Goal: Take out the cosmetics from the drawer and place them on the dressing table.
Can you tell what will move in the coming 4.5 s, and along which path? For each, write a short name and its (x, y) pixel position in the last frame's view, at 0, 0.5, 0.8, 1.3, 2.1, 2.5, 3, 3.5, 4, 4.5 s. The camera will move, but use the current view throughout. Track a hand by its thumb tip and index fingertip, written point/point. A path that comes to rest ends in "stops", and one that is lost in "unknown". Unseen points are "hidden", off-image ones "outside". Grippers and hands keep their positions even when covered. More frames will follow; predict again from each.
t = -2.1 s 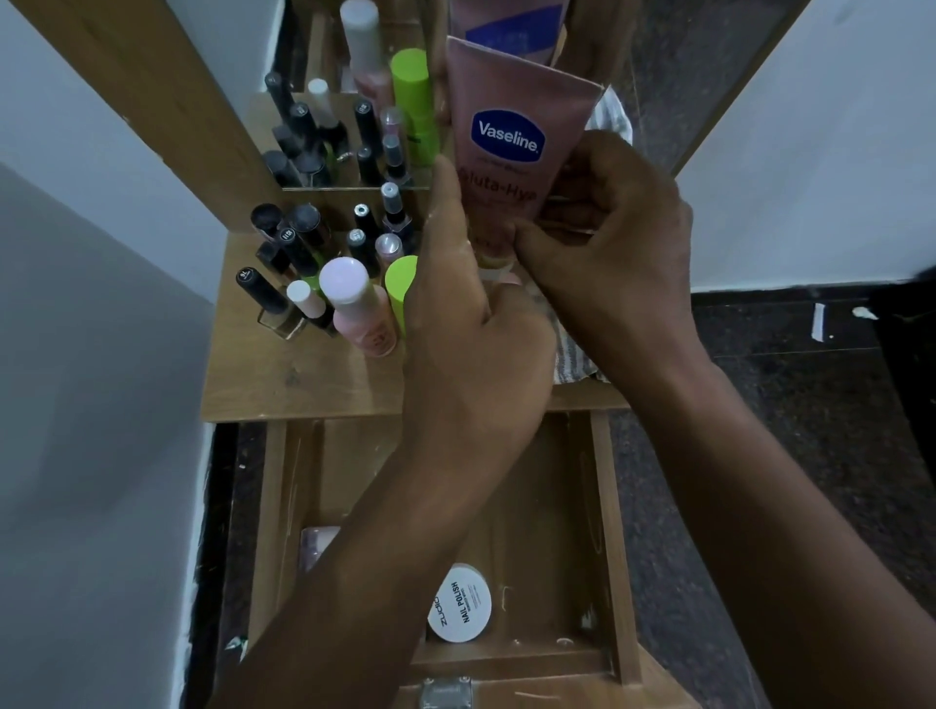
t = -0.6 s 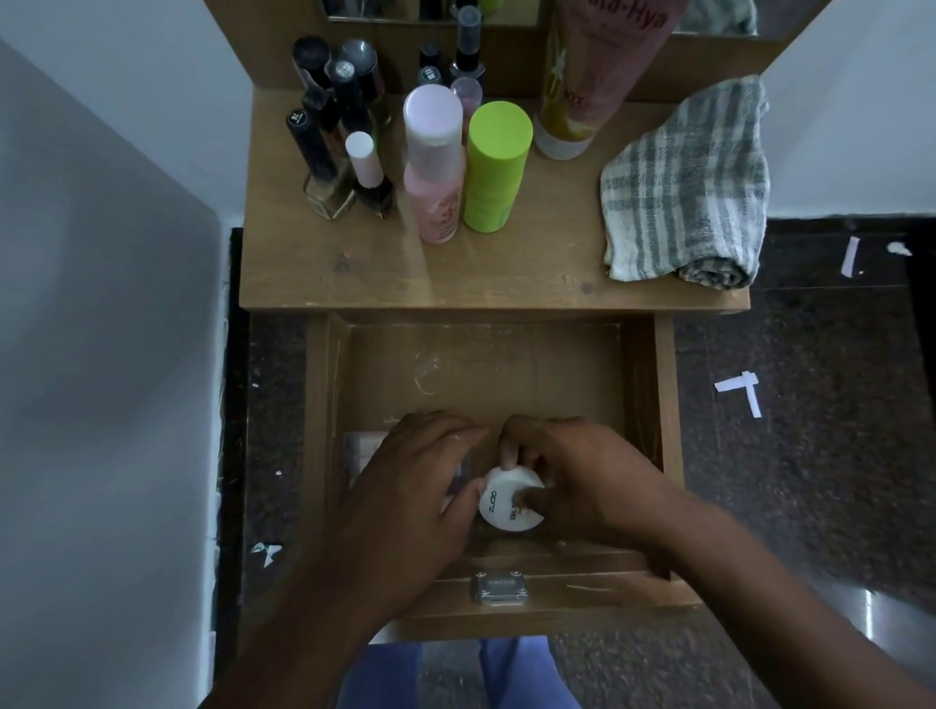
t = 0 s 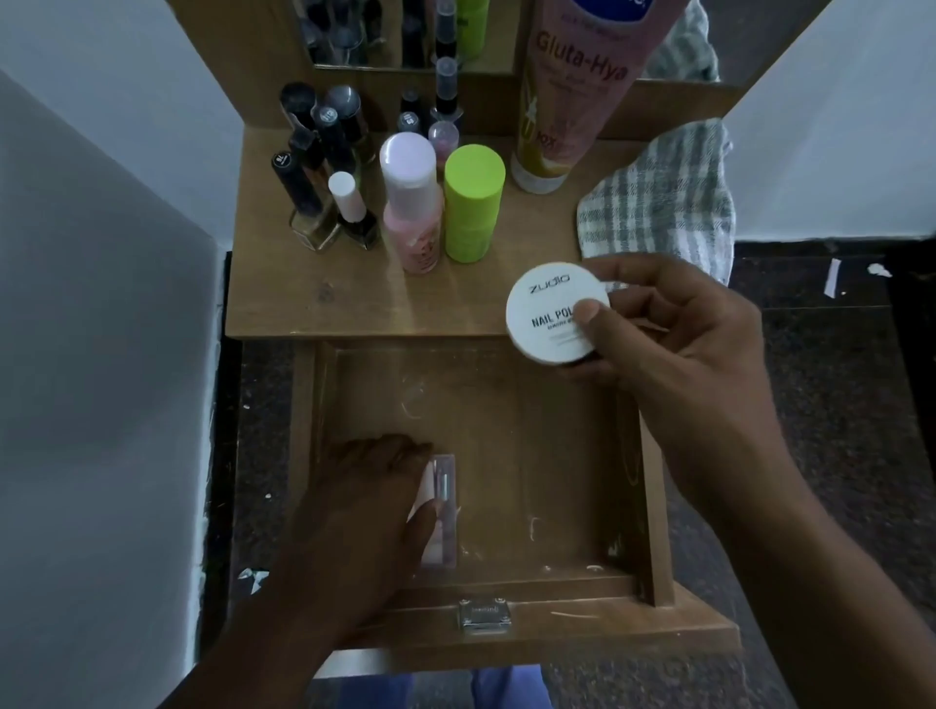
round white nail polish wipes jar: (557, 313) (542, 251) (540, 239) stops
clear plastic box of white rolls: (434, 509) (424, 518) (420, 513) (421, 470) (308, 370) (297, 326) (309, 314) (309, 297) (313, 281) (315, 281)
left hand: (434, 504)/(422, 464) (417, 467)/(435, 449) (427, 465)/(448, 447) (390, 409)/(407, 385) (233, 299)/(222, 269) (295, 410)/(219, 262) (297, 397)/(230, 276) (298, 376)/(232, 255) (299, 362)/(236, 241) (301, 361)/(238, 241)
right hand: (588, 313)/(590, 281) (571, 246)/(573, 193) (524, 261)/(566, 188) (539, 286)/(554, 229) (387, 387)/(373, 384) (358, 367)/(364, 357) (343, 394)/(397, 322) (340, 372)/(396, 306) (344, 353)/(401, 294) (350, 354)/(402, 289)

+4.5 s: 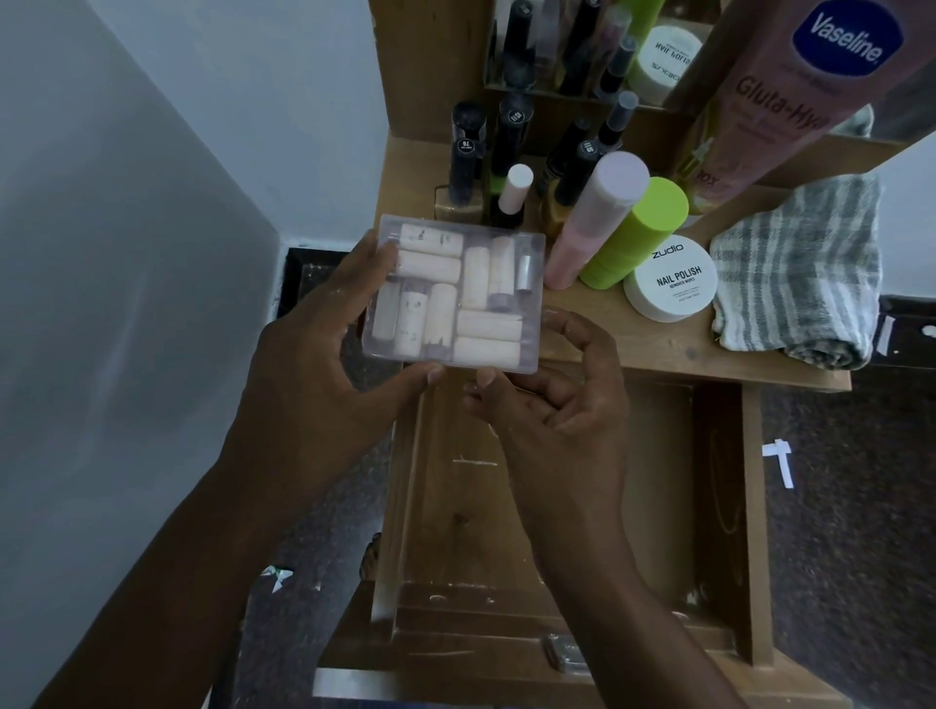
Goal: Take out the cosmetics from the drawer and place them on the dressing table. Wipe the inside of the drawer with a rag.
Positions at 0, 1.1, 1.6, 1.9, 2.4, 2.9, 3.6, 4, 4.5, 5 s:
grey and white checked rag: (799, 272) (799, 272) (879, 258) (906, 446) (623, 426) (504, 423) (564, 489) (488, 523) (442, 434) (443, 539)
right hand: (486, 371)/(544, 311) (808, 292)/(859, 229) (903, 293)/(908, 226) (916, 490)/outside (651, 454)/(655, 432) (530, 451)/(524, 412) (604, 512)/(578, 473) (515, 540)/(496, 513) (455, 439)/(451, 399) (455, 545)/(438, 498)

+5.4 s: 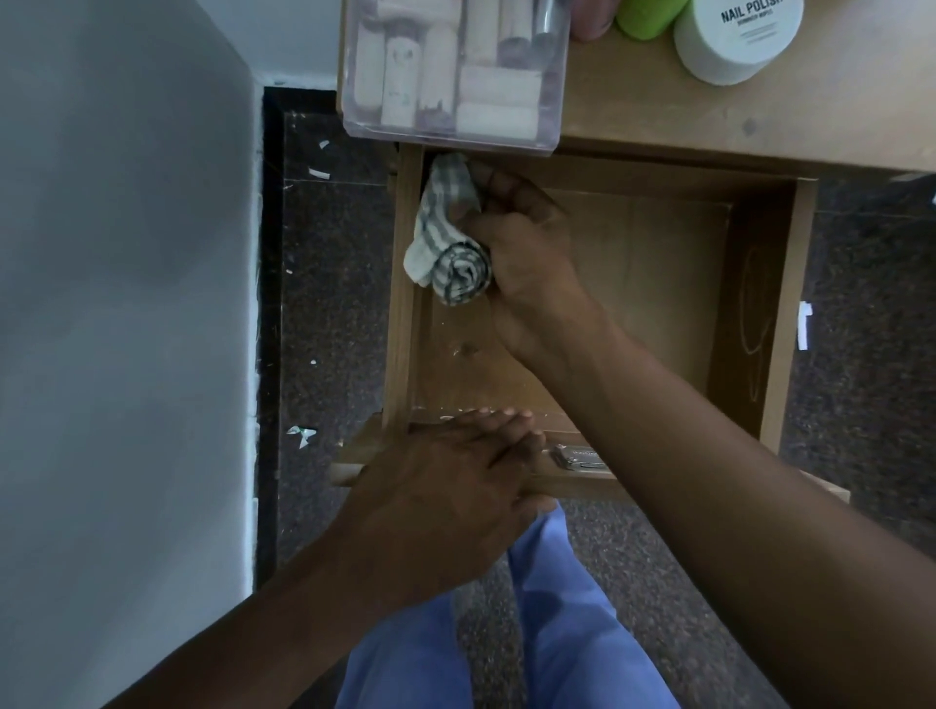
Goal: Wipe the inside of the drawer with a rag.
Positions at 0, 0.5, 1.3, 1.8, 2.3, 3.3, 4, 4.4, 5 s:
grey and white checked rag: (448, 234) (451, 364) (478, 260) (659, 286) (683, 306) (506, 418) (694, 429) (647, 425) (757, 429)
left hand: (532, 484)/(520, 427) (537, 487)/(522, 431) (536, 472)/(523, 419) (539, 475)/(526, 421) (530, 479)/(518, 423) (534, 469)/(500, 330) (578, 481)/(513, 320) (571, 477)/(515, 323) (565, 473)/(512, 381)
right hand: (455, 226)/(459, 187) (464, 363)/(435, 333) (503, 231)/(489, 196) (699, 256)/(703, 253) (684, 350)/(683, 334) (475, 368)/(461, 361) (732, 443)/(657, 423) (702, 423)/(622, 417) (817, 467)/(740, 429)

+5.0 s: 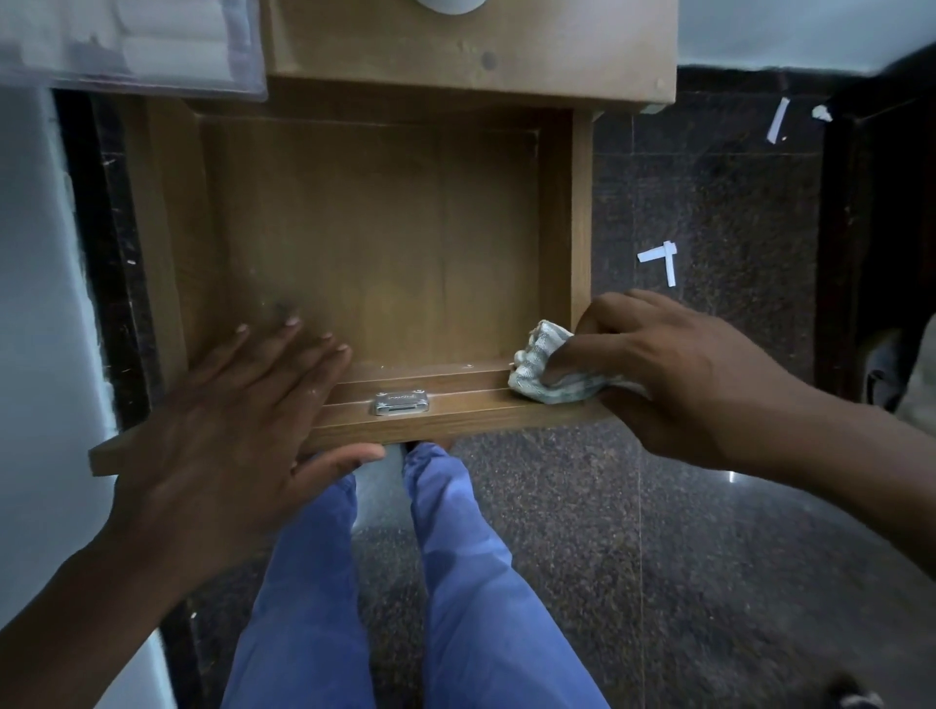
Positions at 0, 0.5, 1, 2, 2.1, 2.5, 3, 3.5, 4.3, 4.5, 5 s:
grey and white checked rag: (553, 368) (546, 221) (510, 372) (230, 424) (265, 419) (228, 421) (365, 391) (257, 394) (90, 168) (181, 224) (239, 227)
left hand: (376, 441)/(331, 353) (405, 452)/(381, 359) (480, 448)/(440, 369) (215, 467)/(151, 336) (222, 462)/(151, 338) (219, 470)/(155, 336) (219, 477)/(150, 332) (231, 471)/(148, 332) (263, 483)/(158, 296) (194, 376)/(119, 251) (238, 302)/(188, 158)
right hand: (600, 396)/(541, 370) (577, 227)/(554, 186) (531, 390)/(496, 368) (265, 422)/(195, 424) (300, 420)/(232, 424) (260, 429)/(200, 426) (399, 375)/(333, 381) (263, 402)/(227, 380) (167, 195)/(98, 114) (216, 243)/(199, 194) (232, 199)/(236, 189)

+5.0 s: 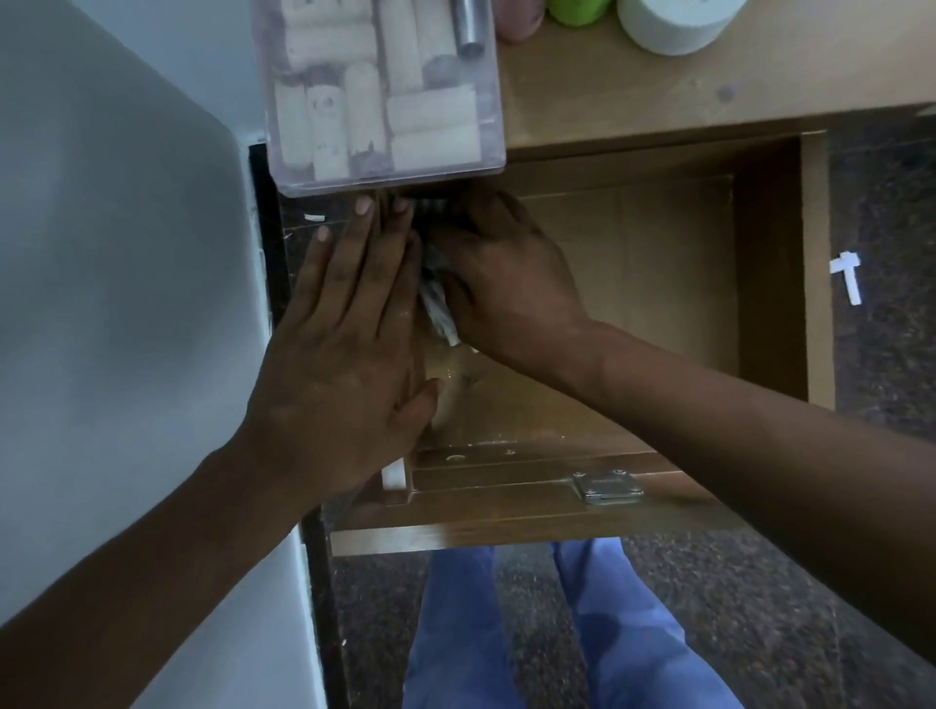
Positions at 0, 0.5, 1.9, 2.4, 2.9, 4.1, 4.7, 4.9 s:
grey and white checked rag: (434, 292) (444, 388) hidden hidden (648, 238) (640, 229) (705, 329) (696, 404)
left hand: (440, 364)/(403, 236) (492, 426)/(418, 240) (481, 430)/(422, 228) (478, 407)/(425, 209) (575, 350)/(509, 205) (551, 425)/(514, 257) (546, 430)/(512, 262) (547, 428)/(510, 264)
right hand: (436, 269)/(428, 257) (479, 417)/(451, 388) unknown

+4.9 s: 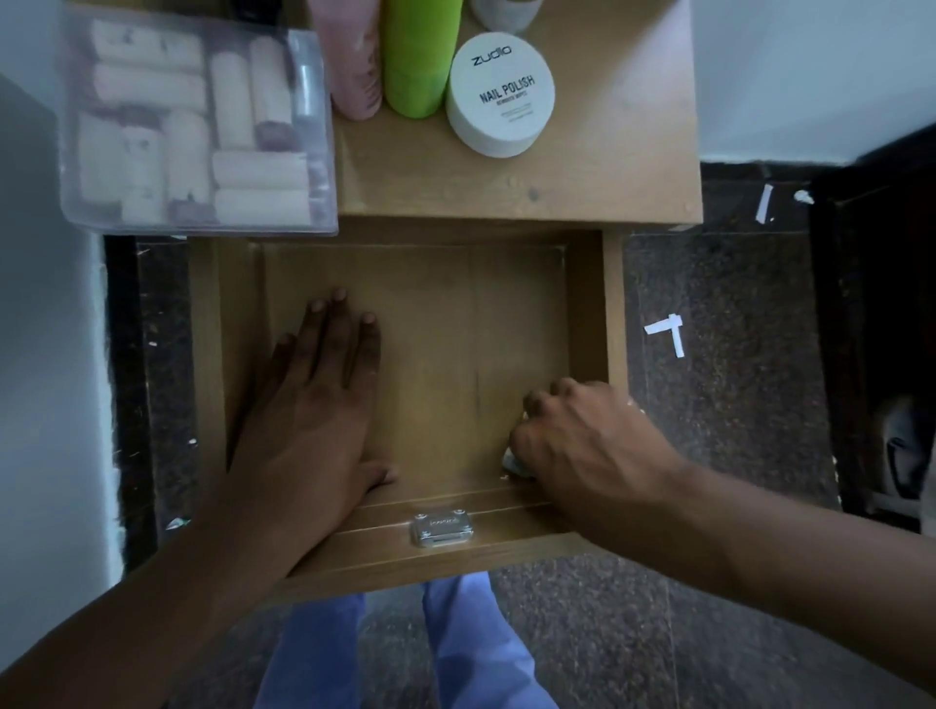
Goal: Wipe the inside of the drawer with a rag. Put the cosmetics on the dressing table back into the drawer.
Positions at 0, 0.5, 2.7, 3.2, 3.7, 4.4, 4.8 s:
pink Vaseline lotion tube: (506, 12) (506, 12) outside (629, 16) (663, 274) (540, 361) (549, 353)
grey and white checked rag: (516, 456) (514, 321) hidden hidden (666, 40) stops
left hand: (399, 476)/(367, 314) (380, 506)/(359, 336) unknown
right hand: (518, 436)/(529, 452) (548, 326)/(529, 325) outside unknown

